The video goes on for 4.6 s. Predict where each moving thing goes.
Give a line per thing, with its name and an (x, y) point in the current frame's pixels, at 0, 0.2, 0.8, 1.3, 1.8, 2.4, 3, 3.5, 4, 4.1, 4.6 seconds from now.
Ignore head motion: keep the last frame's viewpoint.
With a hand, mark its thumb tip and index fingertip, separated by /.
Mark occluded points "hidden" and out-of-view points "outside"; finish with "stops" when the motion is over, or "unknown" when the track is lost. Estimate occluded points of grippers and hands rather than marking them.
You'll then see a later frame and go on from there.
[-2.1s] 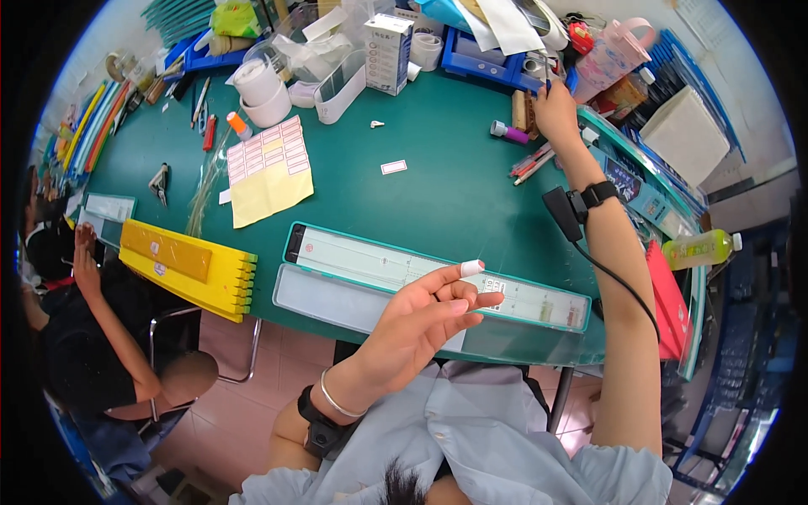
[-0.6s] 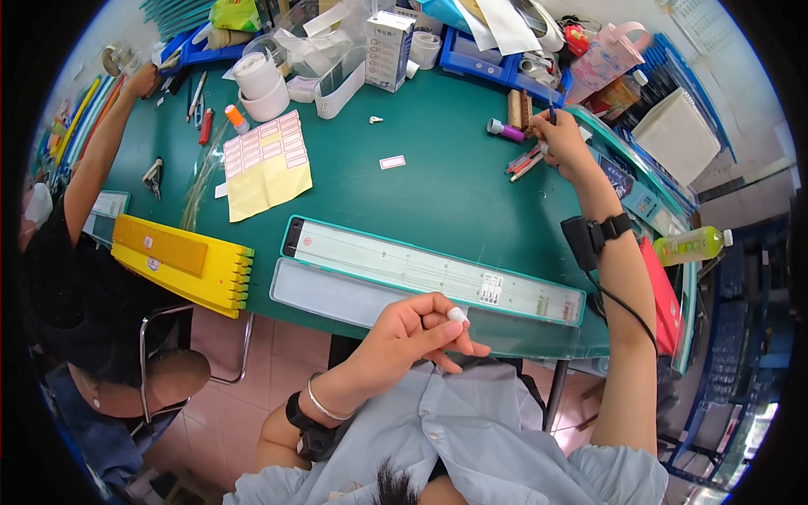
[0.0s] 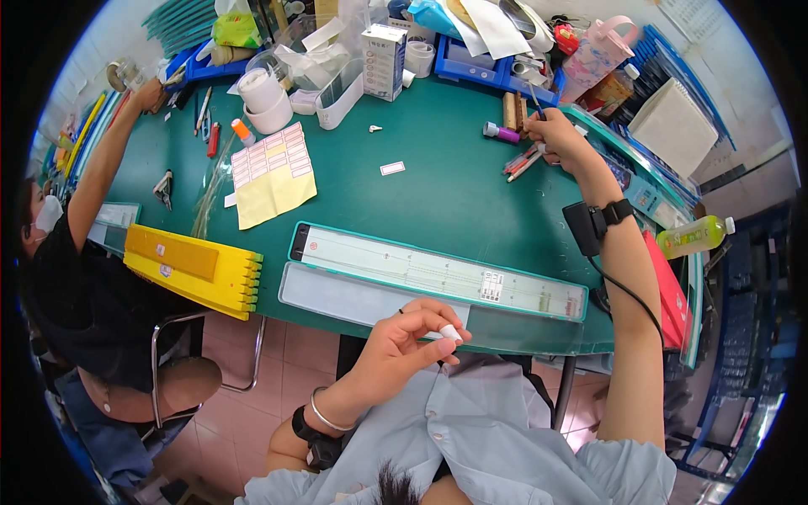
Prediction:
blue-handled metal hook tool: (539, 109) (545, 111) (510, 329) (535, 362) (521, 371) (530, 370) (536, 368) (537, 369) (542, 384) (543, 391) (529, 394)
green-wrapped fishhook on clear line: hidden hidden hidden hidden (511, 338) (510, 340) (513, 340) (516, 342) (526, 349) (530, 357) hidden
left hand: (452, 346)/(458, 338) (453, 362)/(451, 353) (467, 365)/(469, 358) (485, 361)/(487, 356) (495, 354)/(497, 349) (481, 351)/(500, 348) (483, 353)/(501, 346) (485, 350)/(499, 344) (515, 354)/(518, 343) (521, 357)/(524, 349) (522, 357)/(526, 364)
right hand: (524, 121)/(530, 126) (527, 122)/(534, 129) (527, 336)/(526, 311) (535, 376)/(541, 362) (530, 366)/(508, 384) (537, 359)/(533, 391) (543, 357)/(548, 391) (543, 360)/(553, 391) (551, 373)/(547, 410) (552, 381)/(543, 417) (528, 400)/(514, 399)

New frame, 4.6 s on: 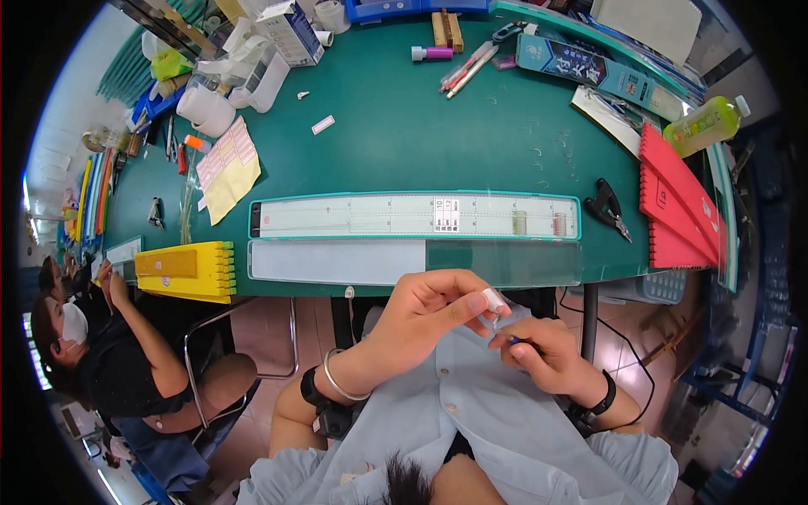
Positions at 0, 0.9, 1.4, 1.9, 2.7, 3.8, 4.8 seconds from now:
blue-handled metal hook tool: (515, 340) (651, 203) (680, 160) (673, 152) hidden (684, 165) (655, 131)
black-handled pliers: (607, 210) (607, 210) (607, 210) (607, 210) (607, 210) (607, 210) (660, 239)
left hand: (481, 295)/(495, 304) (460, 277)/(464, 287) (467, 287)/(469, 295) outside (550, 5)/(563, 10) unknown
right hand: (513, 348)/(498, 346) (526, 278)/(523, 260) (674, 158)/(680, 156) (674, 158)/(681, 138) unknown

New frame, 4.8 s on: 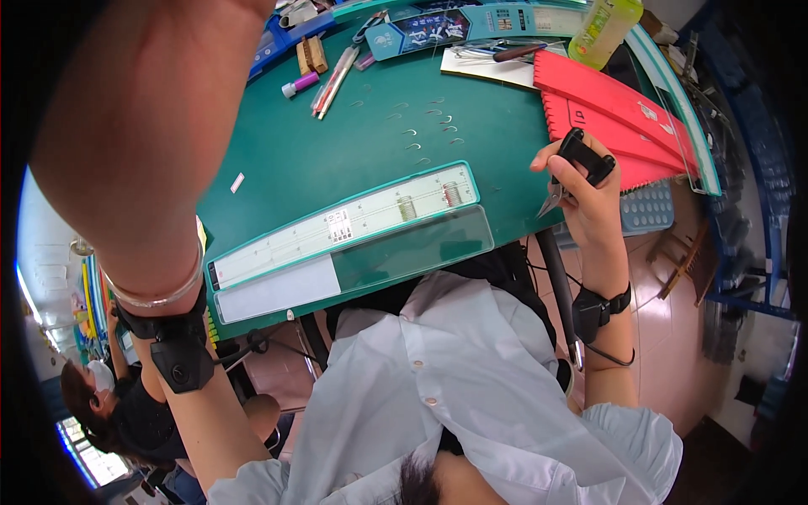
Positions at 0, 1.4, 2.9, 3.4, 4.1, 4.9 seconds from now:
black-handled pliers: (576, 167) (558, 182) (539, 195) (574, 194) (562, 194) (519, 189)
left hand: (161, 48)/(170, 17) (231, 261)/(213, 258) (205, 277)/(193, 284) stops
right hand: (545, 162)/(559, 164) (543, 169)/(546, 155) (510, 176)/(514, 172) (558, 166)/(558, 164) (546, 170)/(544, 166) (490, 162)/(517, 163)

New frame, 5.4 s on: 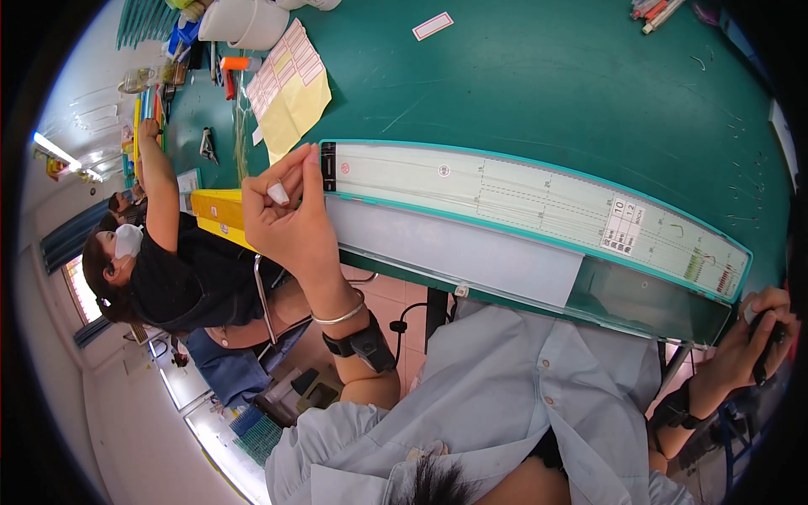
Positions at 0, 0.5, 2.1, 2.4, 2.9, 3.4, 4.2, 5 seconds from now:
left hand: (310, 153)/(290, 178) (312, 150)/(298, 161) (307, 155)/(267, 179) (310, 158)/(266, 178) (315, 162)/(288, 173) (311, 160)/(287, 171) (314, 161)/(292, 173) (335, 155)/(303, 169)
right hand: (774, 309)/(774, 318) (769, 311)/(770, 314) (783, 293)/(778, 310) (770, 314)/(773, 316) stops

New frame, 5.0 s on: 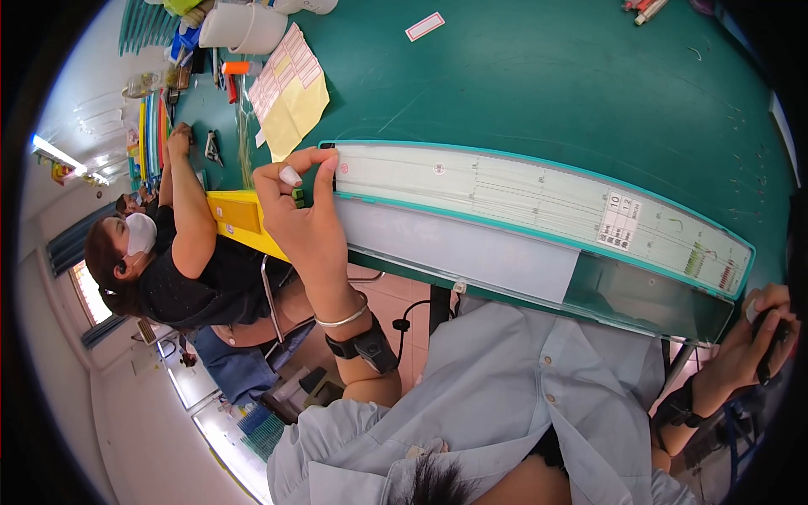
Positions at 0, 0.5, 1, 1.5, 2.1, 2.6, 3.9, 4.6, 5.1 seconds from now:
black-handled pliers: (768, 342) (769, 334) (772, 284) (753, 282) (748, 274) (754, 283) (746, 282) (739, 271) (739, 274)
green-wrapped fishhook on clear line: (675, 223) (674, 223) (743, 255) (712, 241) (705, 244) (707, 242) (709, 247) (694, 248) (694, 252)
left hand: (329, 159)/(298, 174) (547, 182)/(511, 184) (708, 233)/(719, 240) (682, 224)/(697, 215) (678, 225)/(686, 216) (679, 227)/(689, 222) (672, 230)/(688, 225) (617, 340)/(626, 294) (629, 344)/(630, 289)
right hand: (773, 311)/(776, 312) (780, 352)/(786, 296) unknown

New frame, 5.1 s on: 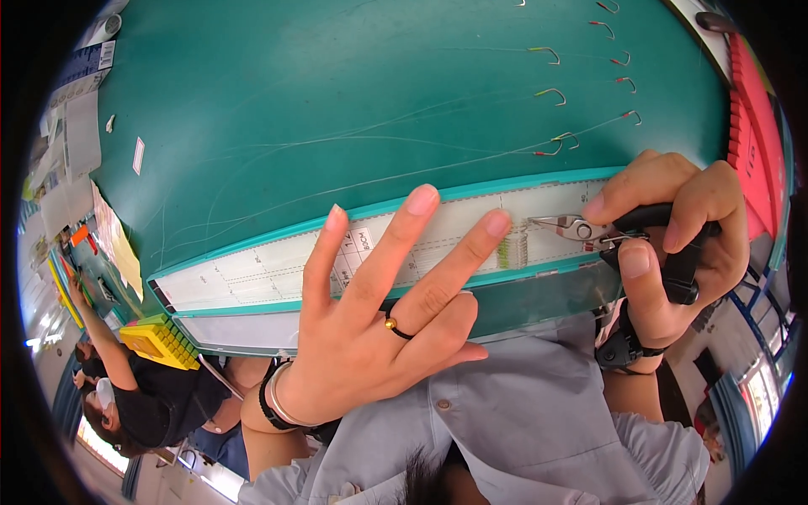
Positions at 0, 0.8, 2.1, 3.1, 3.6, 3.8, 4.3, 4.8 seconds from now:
black-handled pliers: (616, 235) (607, 232) (703, 202) (670, 252) (662, 267) (696, 249) (675, 218) (674, 223)
red-wrapped fishhook on clear line: (548, 151) (548, 151) (554, 145) (566, 224) (570, 246) (579, 233) (595, 207) (589, 215)
left hand: (482, 351)/(437, 307) (471, 346)/(421, 314) (489, 145)/(522, 118) (514, 232)/(541, 210) (509, 247)/(536, 221) (563, 287)/(588, 199) (523, 344)/(513, 283) (531, 355)/(506, 304)
right hand: (623, 239)/(672, 224) (603, 253)/(665, 225) (708, 203)/(733, 198) (675, 248)/(720, 250) (665, 258)/(709, 261) (700, 246)/(730, 237) (672, 227)/(710, 204) (686, 218)/(717, 210)

